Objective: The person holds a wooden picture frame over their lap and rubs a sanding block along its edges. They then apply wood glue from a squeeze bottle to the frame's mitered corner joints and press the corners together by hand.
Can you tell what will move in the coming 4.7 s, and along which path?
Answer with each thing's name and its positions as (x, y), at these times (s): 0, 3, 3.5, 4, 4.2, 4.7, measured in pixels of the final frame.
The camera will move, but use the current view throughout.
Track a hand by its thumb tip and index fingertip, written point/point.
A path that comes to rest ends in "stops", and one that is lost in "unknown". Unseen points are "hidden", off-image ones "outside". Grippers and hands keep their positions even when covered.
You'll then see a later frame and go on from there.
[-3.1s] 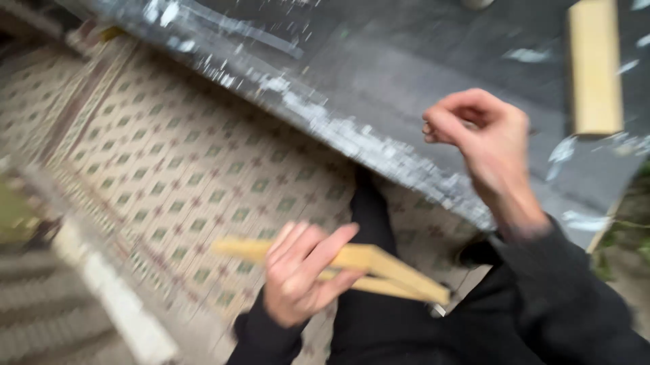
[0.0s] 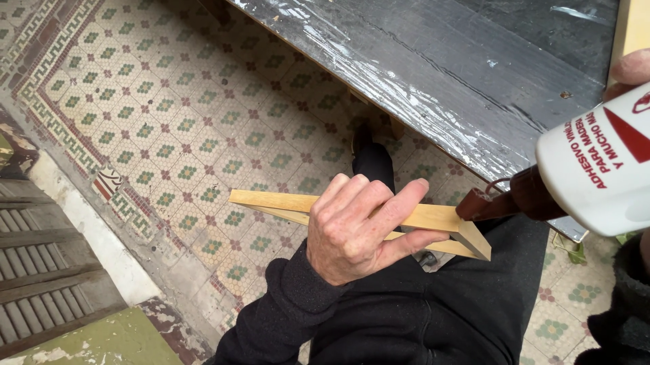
wooden picture frame: (391, 221) (380, 217) (368, 199) (363, 180) (360, 171) (388, 180)
left hand: (444, 234)/(419, 184) (404, 226)/(383, 172) (376, 209)/(356, 165) (372, 187)/(352, 150) (386, 175)/(360, 145) (418, 193)/(393, 153)

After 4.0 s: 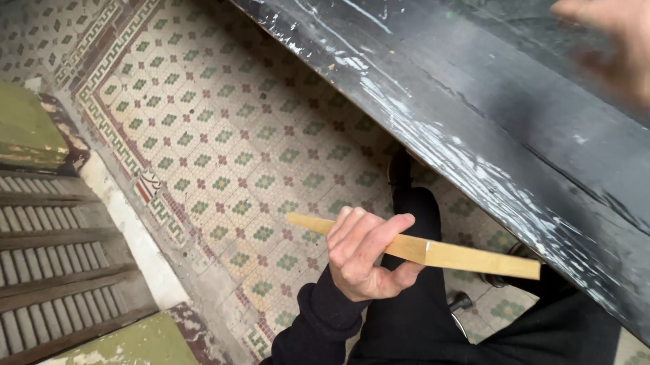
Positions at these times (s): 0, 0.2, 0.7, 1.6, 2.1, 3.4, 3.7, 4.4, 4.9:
wooden picture frame: (416, 250) (413, 240) (445, 257) (472, 318) (471, 327) (477, 334) stops
left hand: (426, 262)/(405, 215) (442, 249)/(415, 211) (476, 273)/(454, 230) (510, 330)/(492, 265) (515, 349)/(499, 279) (519, 357)/(505, 288) stops

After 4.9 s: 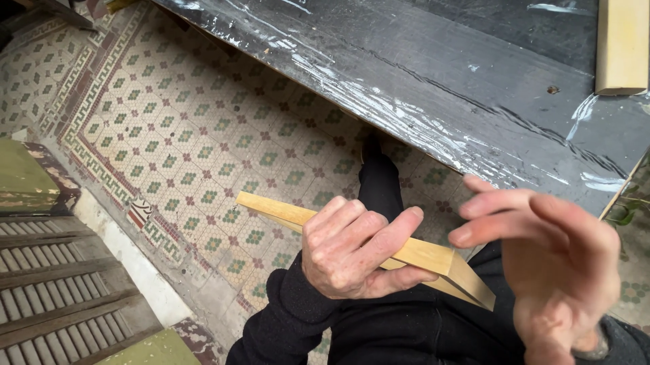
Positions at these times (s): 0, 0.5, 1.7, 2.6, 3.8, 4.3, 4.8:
wooden picture frame: (396, 253) (400, 256) (295, 219) (321, 247) (333, 247) stops
left hand: (437, 271)/(413, 211) (438, 269)/(416, 212) (475, 256)/(465, 244) (414, 256)/(386, 208) (426, 271)/(405, 219) stops
right hand: (560, 336)/(543, 195) (466, 279)/(497, 143) (300, 237)/(292, 130) (436, 291)/(548, 210) outside/(545, 249) outside/(572, 264) outside/(584, 266)

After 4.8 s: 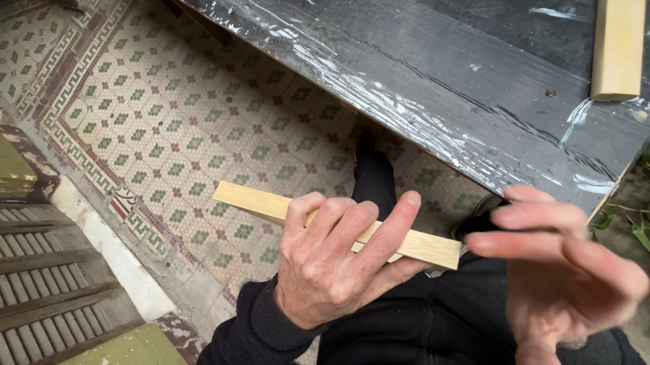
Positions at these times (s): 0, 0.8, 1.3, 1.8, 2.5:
wooden picture frame: (340, 225) (338, 226) (339, 227) (346, 230) (368, 239)
left hand: (427, 254)/(411, 198) (419, 255)/(404, 196) (417, 254)/(404, 196) (417, 256)/(403, 197) (412, 254)/(398, 195)
right hand: outside/(583, 242) (511, 348)/(540, 270) (554, 354)/(554, 264) (495, 282)/(536, 195) (493, 252)/(502, 173)

